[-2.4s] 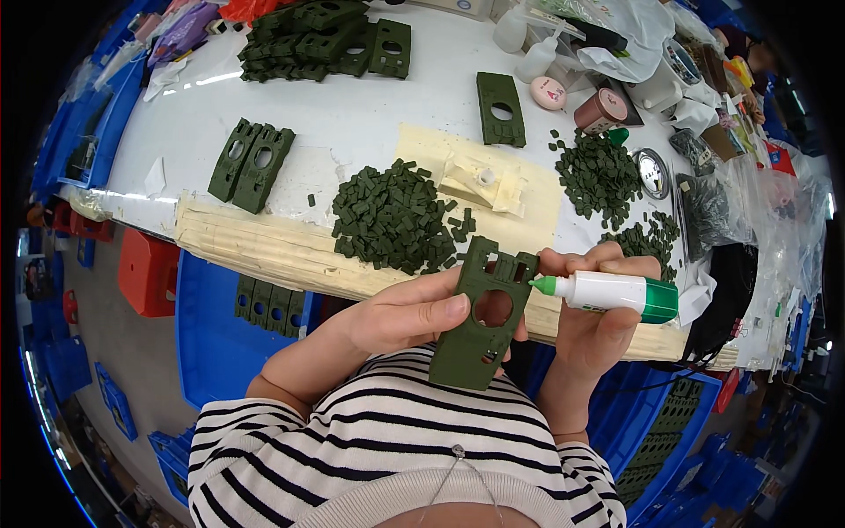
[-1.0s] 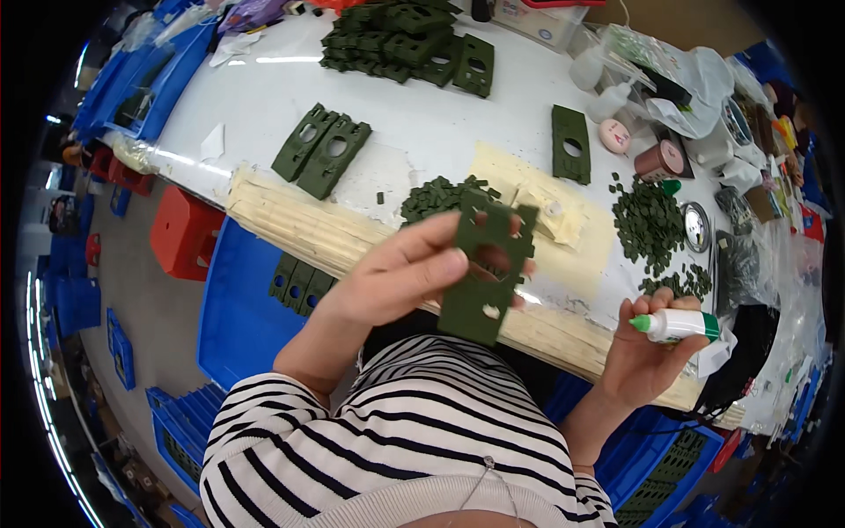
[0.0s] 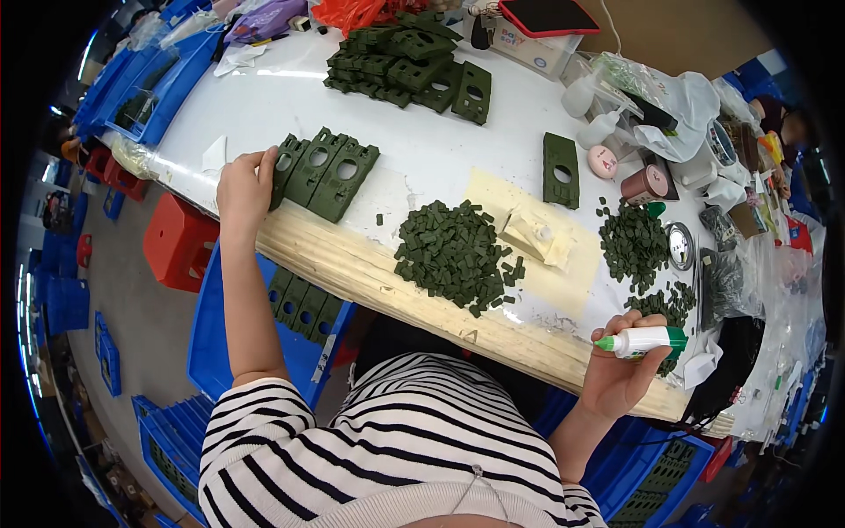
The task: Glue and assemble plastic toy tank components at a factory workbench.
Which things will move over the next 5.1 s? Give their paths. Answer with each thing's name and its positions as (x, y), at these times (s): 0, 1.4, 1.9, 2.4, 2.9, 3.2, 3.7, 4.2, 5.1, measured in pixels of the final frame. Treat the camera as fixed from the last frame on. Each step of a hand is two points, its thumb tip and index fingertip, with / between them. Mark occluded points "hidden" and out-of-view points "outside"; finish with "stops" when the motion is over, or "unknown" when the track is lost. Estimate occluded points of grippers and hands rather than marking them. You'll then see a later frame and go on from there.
white and green glue pen: (643, 342) (633, 356) (627, 343) (632, 343) (630, 343) stops
green toy tank hull: (473, 92) (545, 293) (527, 310) (522, 318) stops
left hand: (274, 148)/(268, 152) (541, 342)/(535, 211) (526, 359)/(543, 268) (528, 367)/(547, 283) (529, 365)/(547, 284) (528, 366)/(546, 285) (529, 366)/(548, 285) (528, 364)/(547, 276) (529, 359)/(549, 277)
right hand: (672, 350)/(645, 325) (661, 382)/(629, 333) (663, 358)/(627, 326) (647, 361)/(634, 320) stops

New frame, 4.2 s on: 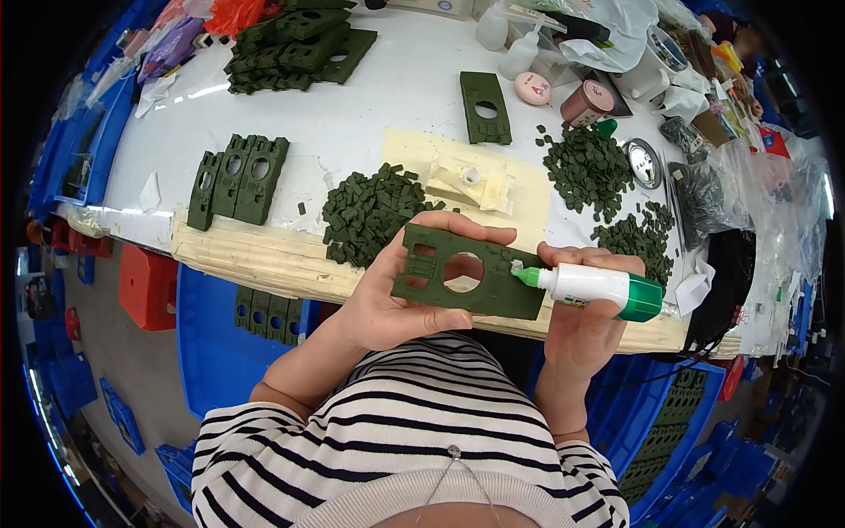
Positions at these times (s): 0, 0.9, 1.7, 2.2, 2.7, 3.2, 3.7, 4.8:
white and green glue pen: (591, 286) (588, 286) (577, 289) (569, 293) (569, 294) (566, 297) (565, 297) (601, 300)
green toy tank hull: (469, 273) (467, 272) (476, 319) (476, 324) (476, 325) (474, 323) (473, 322) (467, 319)
left hand: (470, 331)/(476, 225) (471, 325)/(477, 225) (476, 304)/(517, 252) (478, 314)/(517, 257) (480, 316)/(517, 257) (477, 311)/(517, 258) (477, 313)/(516, 256) (465, 312)/(510, 256)
right hand: (613, 307)/(592, 258) (610, 309)/(586, 255) (598, 319)/(575, 257) (581, 323)/(574, 261) (585, 327)/(571, 260) (579, 328)/(569, 265) (575, 328)/(567, 265) (626, 333)/(605, 266)

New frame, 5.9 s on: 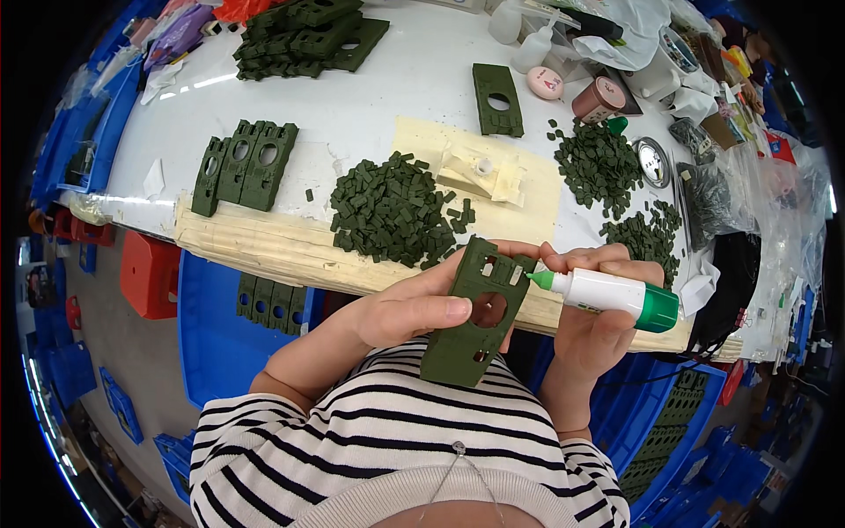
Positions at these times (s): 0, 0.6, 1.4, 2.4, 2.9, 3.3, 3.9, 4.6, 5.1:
white and green glue pen: (606, 294) (598, 298) (641, 279) (626, 280) (620, 304) (613, 296) (611, 296) (625, 305) (590, 286)
green toy tank hull: (477, 312) (475, 311) (401, 218) (287, 169) stops
green toy tank hull: (325, 11) (325, 11) (325, 11) (325, 11) outside (376, 25) (421, 39) (492, 258) (471, 264)
left hand: (479, 303)/(520, 251) (476, 300)/(520, 249) (364, 207)/(404, 160) (275, 153)/(263, 136) (350, 13)/outside (388, 46)/(398, 18) (398, 77)/(412, 31) (461, 303)/(459, 187) (476, 317)/(470, 206)
right hand: (626, 327)/(609, 261) (620, 331)/(601, 265) (675, 293)/(639, 259) (662, 295)/(626, 260) (654, 321)/(620, 278) (642, 312)/(610, 271) (643, 312)/(610, 273) (669, 330)/(613, 274) (632, 304)/(581, 257)

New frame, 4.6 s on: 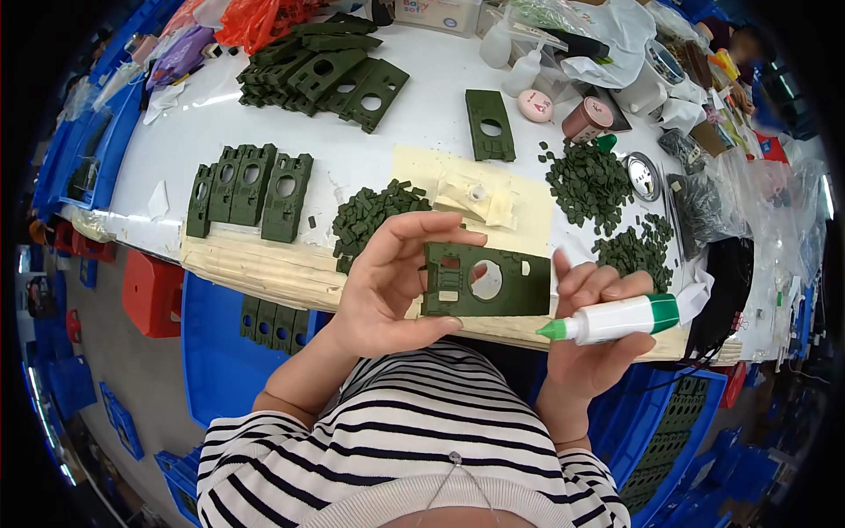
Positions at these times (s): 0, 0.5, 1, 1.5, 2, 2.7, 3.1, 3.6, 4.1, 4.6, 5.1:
white and green glue pen: (613, 319) (579, 304) (584, 291) (581, 292) (581, 294) (580, 297) (579, 297) (577, 297) (578, 294) (564, 296) (562, 297)
green toy tank hull: (486, 281) (466, 288) (468, 295) (468, 296) (467, 295) (465, 292) (465, 292) (465, 292) (475, 327) (478, 335) (478, 336)
left hand: (458, 324)/(454, 216) (472, 336)/(465, 232) (469, 347)/(470, 254) (467, 351)/(464, 260) (467, 351)/(465, 258) (463, 346)/(464, 249) unknown
right hand: (655, 340)/(601, 291) (618, 319)/(570, 276) (601, 311)/(584, 265) (595, 312)/(583, 267) (595, 314)/(583, 267) (600, 317)/(581, 269) (601, 324)/(575, 272) (598, 317)/(579, 270) (605, 316)/(577, 264) (572, 317)/(565, 267) (569, 319)/(563, 267)

